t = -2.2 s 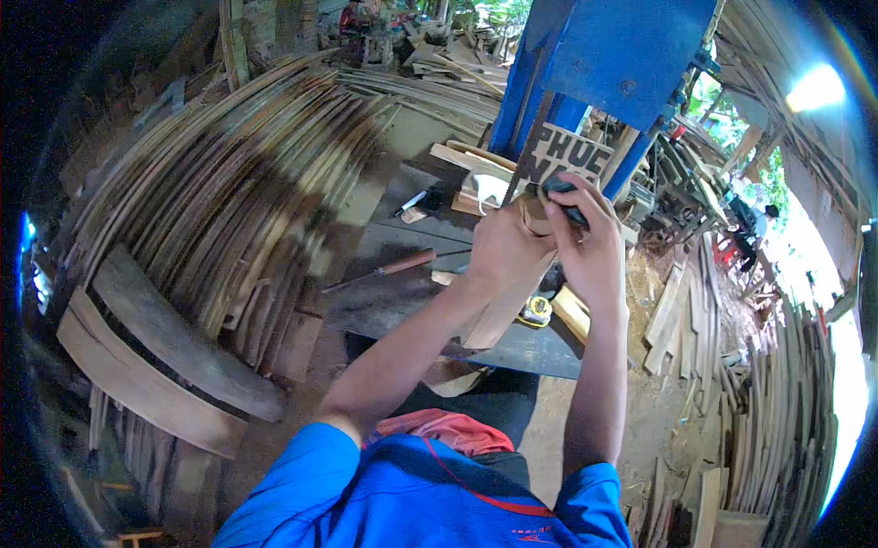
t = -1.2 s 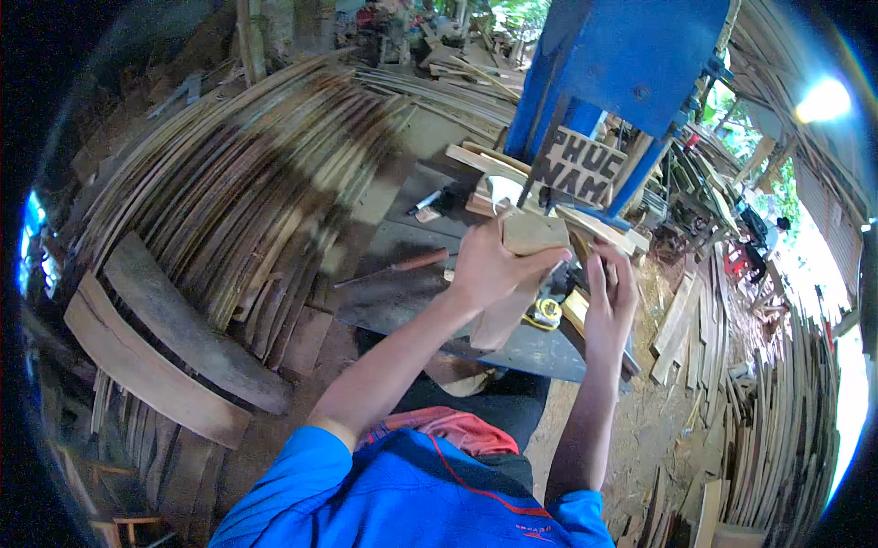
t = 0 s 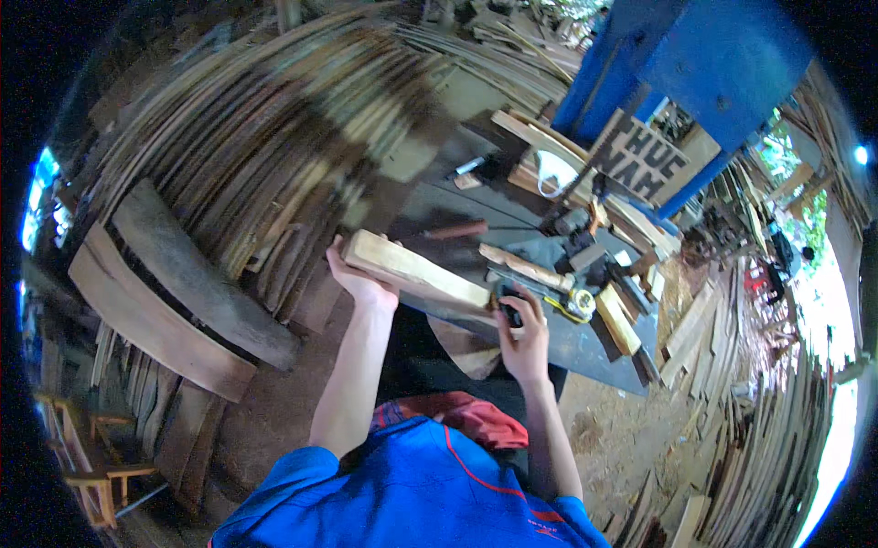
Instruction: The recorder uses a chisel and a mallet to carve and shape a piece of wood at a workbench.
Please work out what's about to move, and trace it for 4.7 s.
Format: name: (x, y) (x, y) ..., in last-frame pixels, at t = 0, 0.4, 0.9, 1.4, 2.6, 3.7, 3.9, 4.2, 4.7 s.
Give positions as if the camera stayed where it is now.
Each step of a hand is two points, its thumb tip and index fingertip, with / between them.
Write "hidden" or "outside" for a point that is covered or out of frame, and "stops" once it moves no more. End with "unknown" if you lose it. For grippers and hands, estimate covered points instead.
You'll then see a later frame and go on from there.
long pale wooden block: (418, 274) (456, 275) (478, 256) (391, 290) (350, 204) (423, 136) (456, 127) (472, 131) (479, 134)
round black sanding disc: (508, 307) (591, 356) (528, 311) (483, 289) (583, 372) (581, 348) stops
orange-handled paintbrush: hidden (601, 221) (601, 221) (601, 221) (601, 221) (601, 221) (601, 221) (601, 221) (595, 246)
left hand: (331, 243)/(361, 231) (373, 198)/(405, 231) (409, 185)/(442, 221) (321, 246)/(339, 258) (249, 172)/(257, 180) (391, 106)/(370, 94) (437, 108)/(422, 81) (466, 108)/(444, 83) (460, 117)/(452, 80)
right hand: (501, 316)/(507, 302) (585, 342)/(588, 337) (518, 315)/(522, 302) (477, 304)/(478, 286) (572, 365)/(586, 369) (565, 356)/(586, 353) (575, 337)/(588, 341) (580, 282)/(570, 304) (583, 239)/(597, 246)

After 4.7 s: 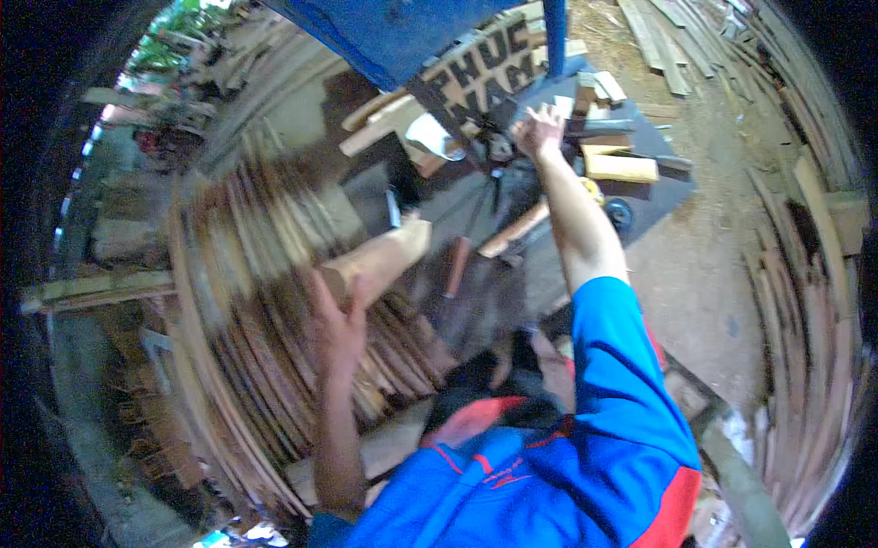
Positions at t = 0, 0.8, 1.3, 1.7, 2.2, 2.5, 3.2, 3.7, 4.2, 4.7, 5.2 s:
long pale wooden block: (377, 260) (371, 256) (353, 273) (359, 278) (361, 279) (361, 281) (372, 278) (389, 263) (381, 263) (370, 276) (362, 272)
orange-handled paintbrush: (528, 130) (595, 191) (564, 181) (593, 285) (452, 354) (494, 305) (588, 256) (466, 359) (545, 281) (484, 309) (447, 369)
left hand: (357, 282)/(307, 267) (330, 267)/(299, 260) (326, 282)/(287, 274) (344, 274)/(305, 257) (343, 278)/(306, 270) (339, 285)/(298, 281) (354, 277)/(316, 272) (374, 254)/(331, 240) (370, 255)/(327, 240) (375, 272)/(326, 257) (357, 265)/(312, 251)
right hand: (512, 127)/(525, 114) (614, 201)/(621, 200) (575, 196)/(578, 190) (600, 268)/(600, 261) (463, 351)/(462, 341) (493, 292)/(505, 293) (594, 244)/(596, 242) (474, 363)/(475, 355) (549, 274)/(551, 268) (485, 300)/(494, 297) (454, 362)/(461, 355)

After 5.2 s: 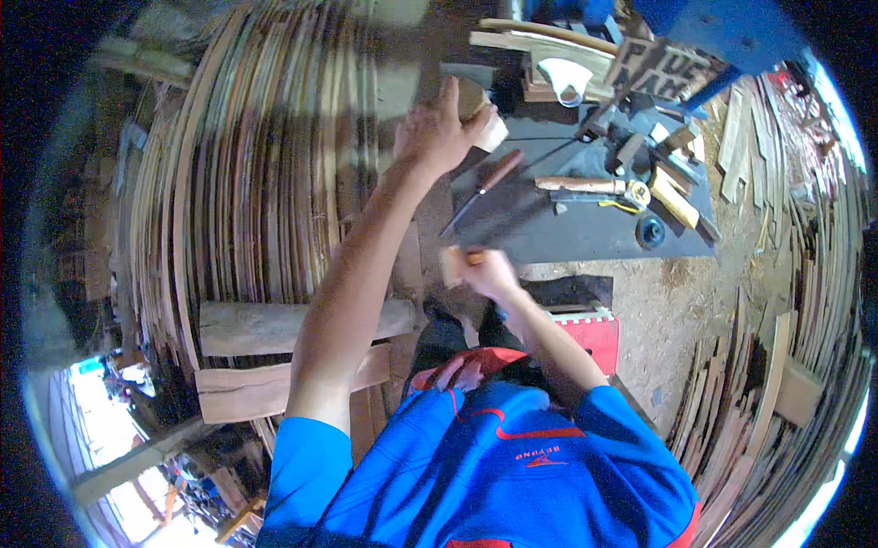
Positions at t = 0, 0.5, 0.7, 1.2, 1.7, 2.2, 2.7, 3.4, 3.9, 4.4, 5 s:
long pale wooden block: (483, 121) (490, 117) (489, 118) (504, 121) (503, 119) (491, 118) (491, 122) (491, 113) (485, 124) (472, 124) (477, 118)
round black sanding disc: (650, 232) (650, 232) (650, 232) (650, 232) (650, 232) (660, 232) (644, 163) stops
orange-handled paintbrush: (460, 263) (457, 275) (552, 247) (666, 281) (688, 276) (670, 228) (615, 224) (683, 263) (583, 199) (582, 184) (588, 198)
wooden-handled hammer: (580, 185) (580, 185) (580, 185) (580, 185) (580, 185) (580, 185) (580, 185) (580, 185) (583, 183) (583, 155) (573, 159)
flat gray metal strip: (583, 199) (583, 199) (583, 199) (583, 199) (583, 199) (583, 199) (583, 199) (583, 199) (581, 184) (579, 167) (579, 167)
left hand: (490, 110)/(448, 74) (499, 108)/(458, 73) (485, 102)/(446, 73) (502, 98)/(462, 65) (503, 103)/(463, 70) (497, 108)/(451, 69) (495, 101)/(456, 81) (503, 104)/(461, 68) (479, 109)/(433, 82) (461, 106)/(418, 82) (482, 98)/(440, 72)
right hand: (459, 264)/(465, 263) (462, 272)/(468, 277) (563, 253)/(562, 252) (670, 273)/(670, 281) (685, 275)/(687, 272) (660, 228)/(669, 229) (631, 214)/(631, 219) (685, 253)/(686, 262) (583, 193)/(584, 189) (586, 188)/(586, 179) (590, 204)/(591, 195)

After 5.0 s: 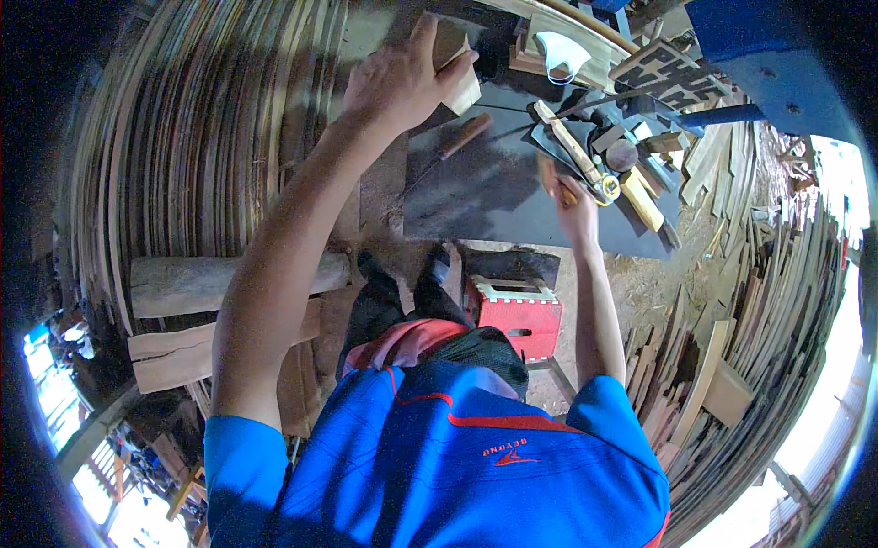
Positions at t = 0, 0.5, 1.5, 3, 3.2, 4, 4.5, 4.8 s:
long pale wooden block: (458, 79) (485, 54) (518, 33) (481, 75) (487, 83) (540, 116) (413, 118) (356, 170)
orange-handled paintbrush: (554, 181) (537, 144) (445, 170) (519, 202) (396, 251) (443, 235) (622, 271) (498, 231)
long chisel with reddish wooden handle: (451, 148) (451, 148) (437, 154) (499, 116) stops
left hand: (470, 59)/(427, 21) (504, 73)/(461, 17) (535, 59)/(495, 21) (508, 47)/(466, 13) (519, 60)/(483, 23) (584, 97)/(561, 47) (373, 123)/(329, 109) (269, 209)/(266, 199)
right hand: (556, 187)/(559, 178) (534, 146)/(535, 143) (465, 138)/(450, 128) (540, 201)/(529, 207) (403, 253)/(403, 250) (458, 244)/(453, 242) (630, 277)/(624, 277) (515, 246)/(514, 240)

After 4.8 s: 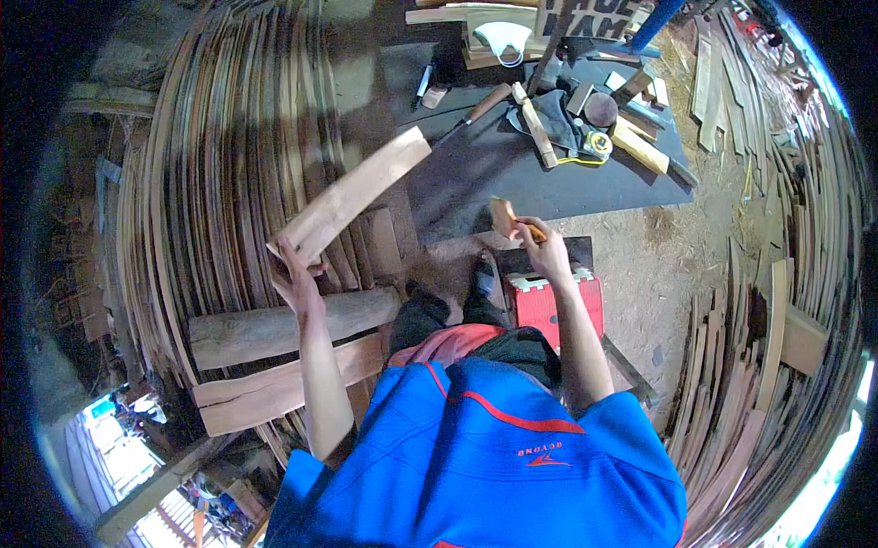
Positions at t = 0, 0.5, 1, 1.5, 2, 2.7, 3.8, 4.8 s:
long pale wooden block: (350, 195) (374, 230) (444, 202) (464, 195) (491, 195) (483, 197) (495, 200) (493, 182)
orange-handled paintbrush: (512, 222) (614, 210) (568, 218) (560, 239) (582, 160) (476, 125) (460, 135) (460, 135)
left hand: (281, 240)/(282, 237) (314, 266)/(312, 258) (362, 219)/(371, 220) (378, 185)/(398, 201) (415, 182)/(415, 194) (397, 196)/(401, 202) (425, 205)/(413, 204) (404, 189)/(407, 196)
right hand: (523, 228)/(523, 223) (629, 214)/(626, 216) (590, 226)/(583, 228) (581, 252)/(579, 250) (600, 176)/(599, 176) (519, 128)/(510, 130) (572, 188)/(575, 181) (567, 178)/(577, 170)

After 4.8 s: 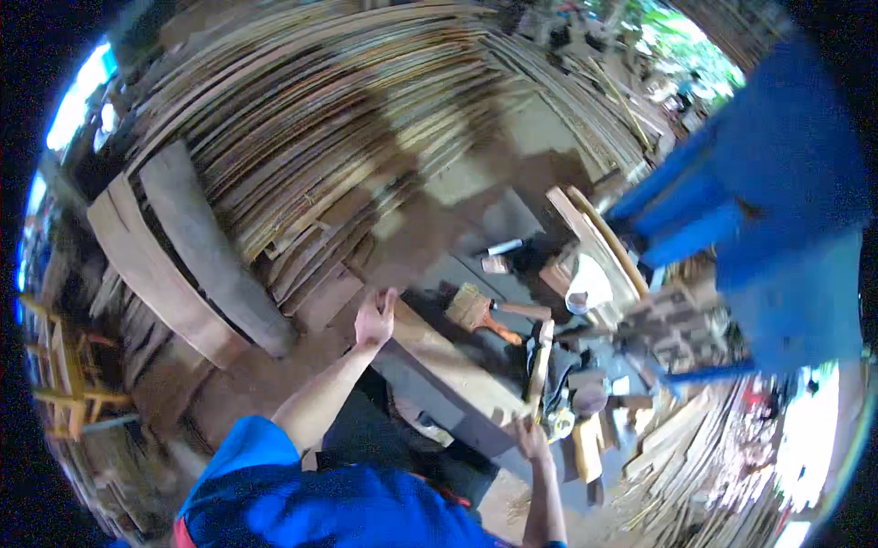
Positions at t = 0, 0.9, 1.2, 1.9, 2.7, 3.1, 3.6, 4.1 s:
long pale wooden block: (457, 364) (489, 412) (492, 415) (496, 423) (484, 425) (488, 426) (502, 436) (502, 436)
orange-handled paintbrush: (480, 314) (480, 314) (480, 314) (480, 314) (480, 314) (480, 314) (484, 308) (493, 414)
wooden-handled hammer: (539, 367) (539, 367) (539, 367) (539, 367) (539, 367) (534, 366) (538, 388) (538, 388)
left hand: (397, 296)/(391, 301) (446, 380)/(430, 363) (449, 377)/(439, 373) (450, 384)/(453, 372) (442, 384)/(443, 369) (444, 388)/(450, 370) (438, 421)/(461, 375) (431, 413)/(453, 376)
right hand: (512, 419)/(524, 418) (559, 464)/(556, 480) (562, 467)/(562, 479) (564, 468)/(563, 481) (560, 468)/(569, 473) (518, 396)/(538, 389) (504, 321)/(512, 316) (503, 429)/(502, 423)

